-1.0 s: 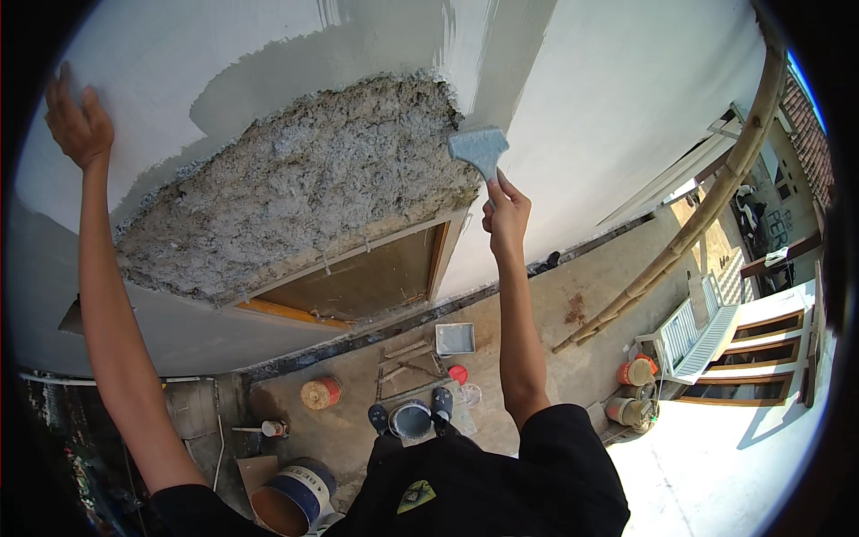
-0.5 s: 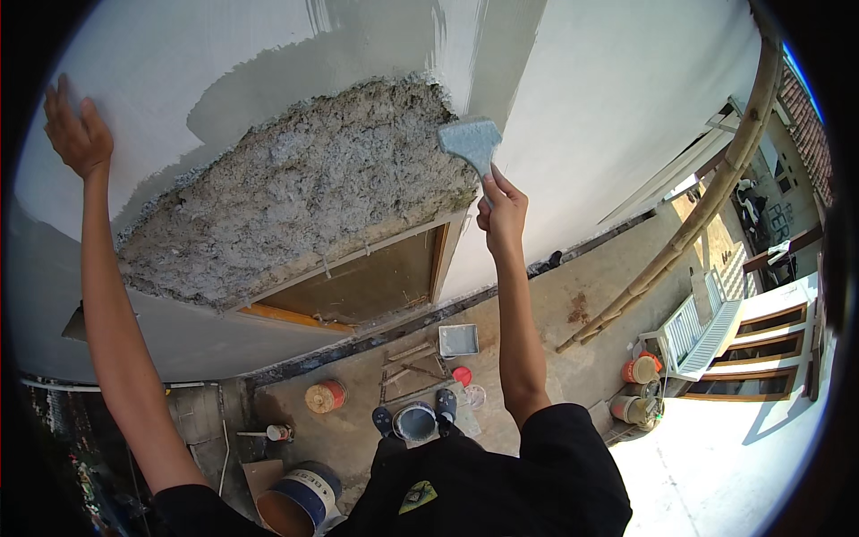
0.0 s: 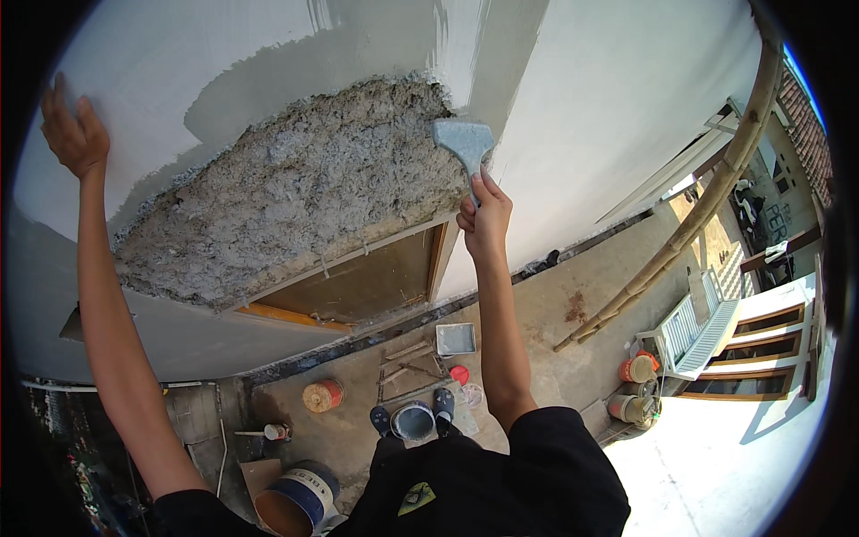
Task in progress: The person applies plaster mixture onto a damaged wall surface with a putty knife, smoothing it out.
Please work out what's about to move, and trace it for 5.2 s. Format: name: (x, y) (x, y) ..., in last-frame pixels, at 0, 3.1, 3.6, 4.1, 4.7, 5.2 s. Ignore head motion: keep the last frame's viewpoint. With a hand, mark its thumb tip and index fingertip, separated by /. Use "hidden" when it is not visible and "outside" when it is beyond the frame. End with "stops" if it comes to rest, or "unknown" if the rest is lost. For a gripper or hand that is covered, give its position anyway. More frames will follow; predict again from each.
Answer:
wide grey-coated brush: (466, 145) (445, 69) (447, 67) (455, 71) (467, 107) (452, 100)
right hand: (477, 174)/(477, 162) (499, 68)/(477, 59) (496, 64)/(481, 58) (486, 105)/(485, 83) (482, 132)/(489, 120) (471, 126)/(478, 110)

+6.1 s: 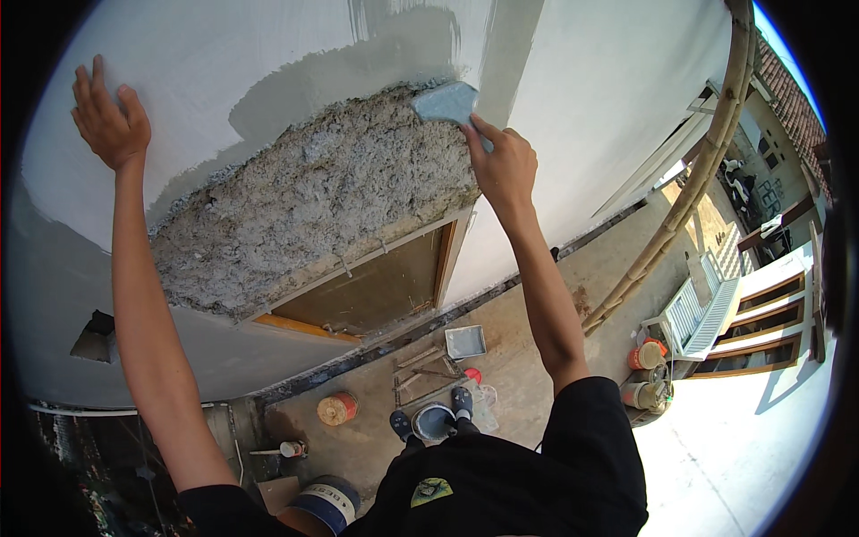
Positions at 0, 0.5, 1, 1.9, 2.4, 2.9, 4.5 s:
wide grey-coated brush: (451, 107) (456, 115) (467, 120) (484, 130) (476, 329) (468, 417) (443, 433)
right hand: (469, 131)/(475, 120) (472, 132)/(479, 124) (481, 138)/(486, 131) (496, 152)/(503, 146) (476, 347)/(478, 353) (473, 423)/(477, 428) (446, 436)/(455, 443)

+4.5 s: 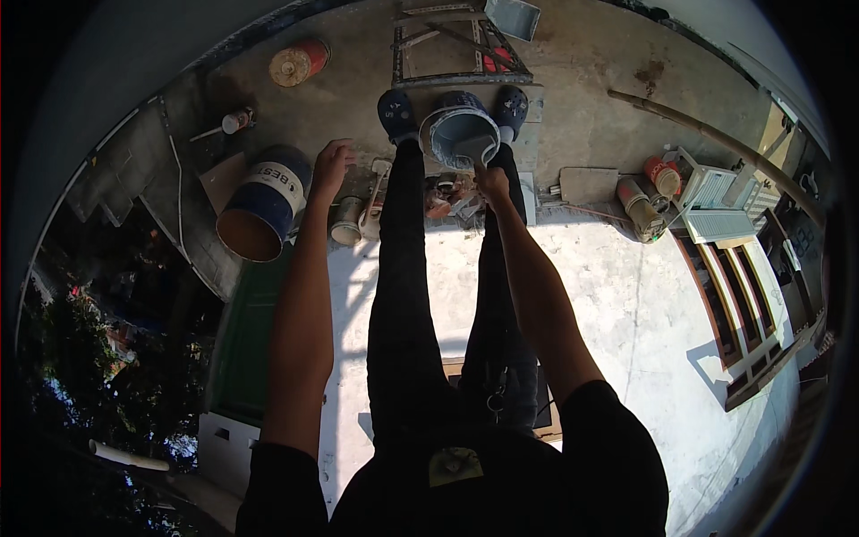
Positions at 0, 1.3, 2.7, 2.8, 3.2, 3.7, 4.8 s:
left hand: (350, 147)/(358, 145) (397, 167)/(399, 160) (388, 162)/(392, 159) (384, 163)/(387, 158) (388, 164)/(392, 160) (388, 164)/(390, 160) (485, 202)/(490, 168)

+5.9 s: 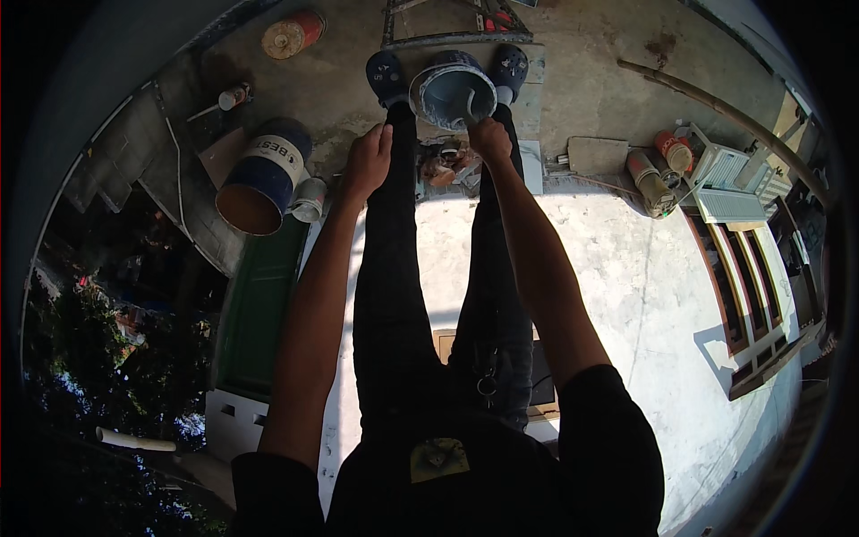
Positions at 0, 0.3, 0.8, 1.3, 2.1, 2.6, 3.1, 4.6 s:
wide grey-coated brush: (470, 107) (487, 110) (607, 92) hidden hidden hidden hidden hidden
left hand: (391, 127)/(386, 139) (353, 126)/(350, 153) (271, 180)/(292, 206) unknown
right hand: (472, 125)/(480, 131) (493, 139)/(501, 149) (588, 161)/(581, 168) unknown

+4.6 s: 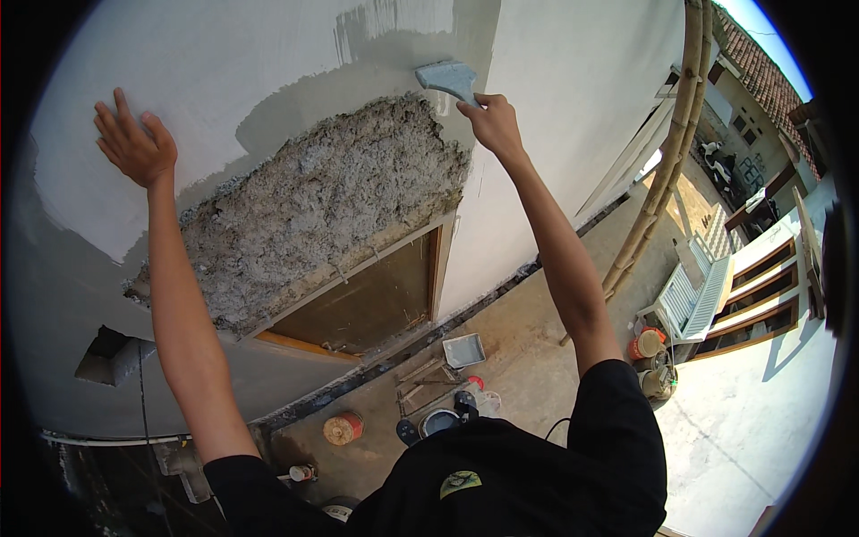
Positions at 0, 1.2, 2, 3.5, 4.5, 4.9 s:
wide grey-coated brush: (450, 81) (468, 130) outside (434, 4) (394, 22) (382, 78)
right hand: (461, 106)/(471, 115) (474, 150)/(485, 145) (480, 28)/(491, 8) (473, 42)/(469, 33) (438, 45)/(437, 41) (420, 84)/(417, 77)

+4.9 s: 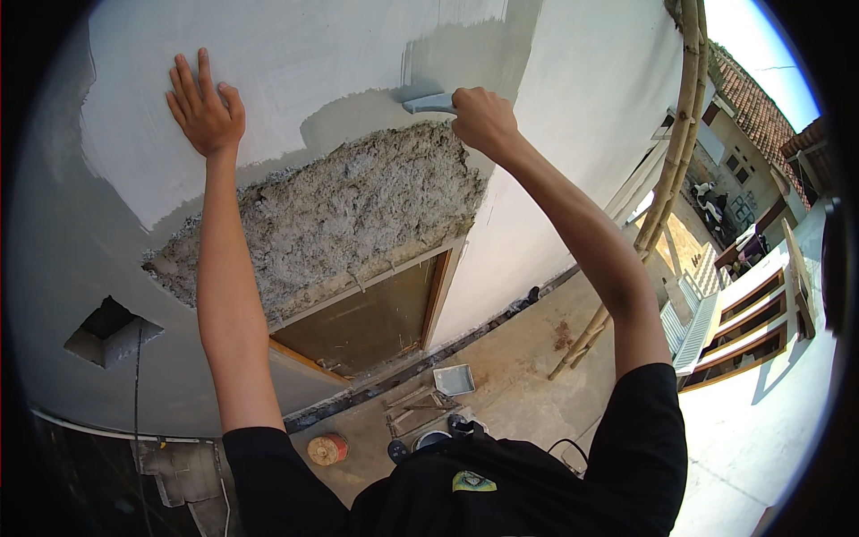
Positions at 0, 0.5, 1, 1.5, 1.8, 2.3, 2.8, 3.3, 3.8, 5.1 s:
wide grey-coated brush: (434, 103) (441, 102) (428, 115) (421, 118) (431, 89) (427, 90) (426, 97) (425, 94) (427, 46) (437, 64)
right hand: (465, 113)/(462, 107) (473, 114)/(472, 112) (458, 117)/(458, 116) (454, 119)/(452, 119) (455, 114)/(455, 114) (446, 108)/(444, 109) (444, 114)/(446, 109) (449, 112)/(448, 106) (447, 87)/(451, 70) (458, 107)/(457, 87)

